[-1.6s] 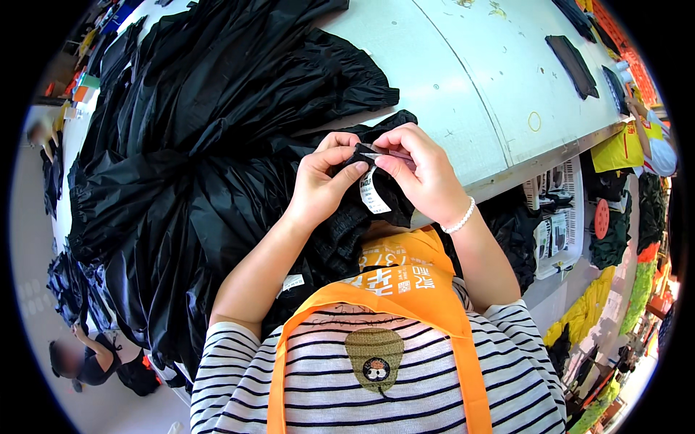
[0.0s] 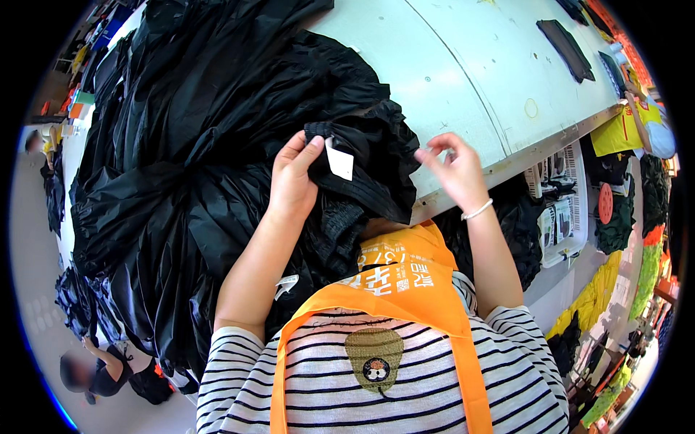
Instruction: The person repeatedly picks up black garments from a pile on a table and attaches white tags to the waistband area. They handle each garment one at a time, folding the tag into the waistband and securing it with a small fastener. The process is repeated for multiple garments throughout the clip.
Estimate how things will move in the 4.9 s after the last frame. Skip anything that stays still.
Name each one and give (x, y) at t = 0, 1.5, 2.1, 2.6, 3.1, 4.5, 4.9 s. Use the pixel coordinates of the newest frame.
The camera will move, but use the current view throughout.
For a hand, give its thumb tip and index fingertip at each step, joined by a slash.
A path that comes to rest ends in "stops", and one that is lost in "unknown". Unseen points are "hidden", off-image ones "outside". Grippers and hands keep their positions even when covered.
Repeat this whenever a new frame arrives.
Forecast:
small metal thread snips: (445, 158) hidden hidden (430, 220) hidden (425, 159) (427, 140)
black garment with white tag: (342, 174) (363, 169) (352, 178) (355, 183) (355, 185) (352, 181) (350, 181)
left hand: (318, 139)/(322, 132) (329, 142)/(333, 134) (360, 156)/(361, 144) (364, 160)/(361, 149) (364, 158)/(360, 144) (390, 178)/(379, 169) (390, 181)/(385, 173)
right hand: (419, 153)/(433, 153) (418, 195)/(423, 193) (405, 207)/(406, 209) (413, 221)/(415, 222) (472, 229)/(477, 232) (393, 165)/(394, 151) (402, 143)/(401, 144)

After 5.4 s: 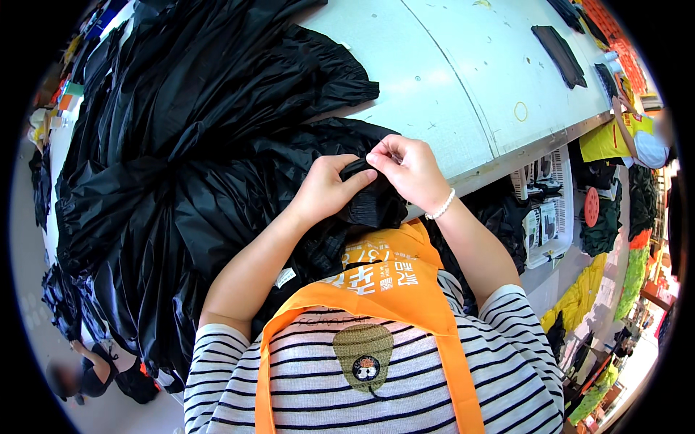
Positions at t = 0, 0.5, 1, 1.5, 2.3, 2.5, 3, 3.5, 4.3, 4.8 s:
small metal thread snips: (395, 156) (396, 152) (392, 158) (389, 164) (389, 164) (417, 132) hidden hidden (383, 136) (384, 125)
black garment with white tag: (337, 179) (339, 178) (340, 177) (341, 178) (338, 179) (350, 200) (335, 255) (307, 208) stops
black garment with white tag: (298, 87) (298, 87) (298, 87) (298, 87) (298, 87) (298, 87) (298, 87) (284, 89) (282, 138) (277, 132)
left hand: (372, 176)/(366, 174) (367, 176)/(362, 177) (364, 172)/(360, 177) (365, 174)/(364, 169) (370, 186)/(368, 180) (360, 260)/(352, 253) (337, 167)/(331, 169) (350, 201)/(343, 191) (318, 168)/(321, 160) (324, 149)/(322, 131)
right hand: (372, 155)/(376, 158) (370, 148)/(372, 152) (381, 144)/(379, 151) (380, 168)/(383, 166) (379, 168)/(381, 162) (385, 143)/(389, 123) (324, 259)/(301, 220) (314, 81)/(319, 61) (359, 146)/(352, 140) (349, 135)/(351, 119)

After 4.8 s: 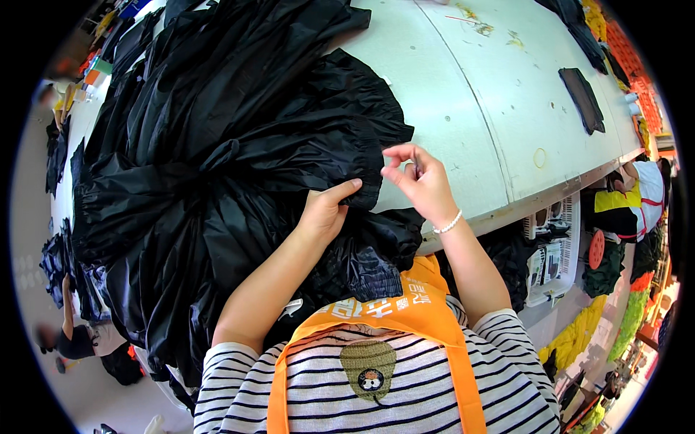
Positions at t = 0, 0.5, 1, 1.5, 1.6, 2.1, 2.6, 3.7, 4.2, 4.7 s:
small metal thread snips: (417, 168) (415, 163) (396, 177) (398, 173) (399, 174) (410, 156) (388, 128) (371, 155) (385, 146) (398, 137)
black garment with white tag: (315, 161) (315, 161) (315, 161) (316, 160) (317, 160) (321, 157) (315, 173) (325, 191) (320, 197) (319, 198)
left hand: (357, 182)/(356, 164) (356, 184)/(354, 164) (356, 186)/(355, 165) (356, 188)/(356, 166) (357, 187)/(356, 165) (359, 180)/(365, 171) (358, 180)/(323, 149) (331, 178)/(333, 171) (337, 173)/(336, 165) (333, 169)/(335, 163)
right hand: (383, 173)/(386, 158) (396, 157)/(399, 154) (389, 184)/(396, 171) (388, 179)/(392, 169) (387, 180)/(392, 170) (382, 160)/(391, 140) (347, 133)/(352, 126) (339, 160)/(337, 153) (349, 134)/(340, 150) (369, 129)/(369, 129)

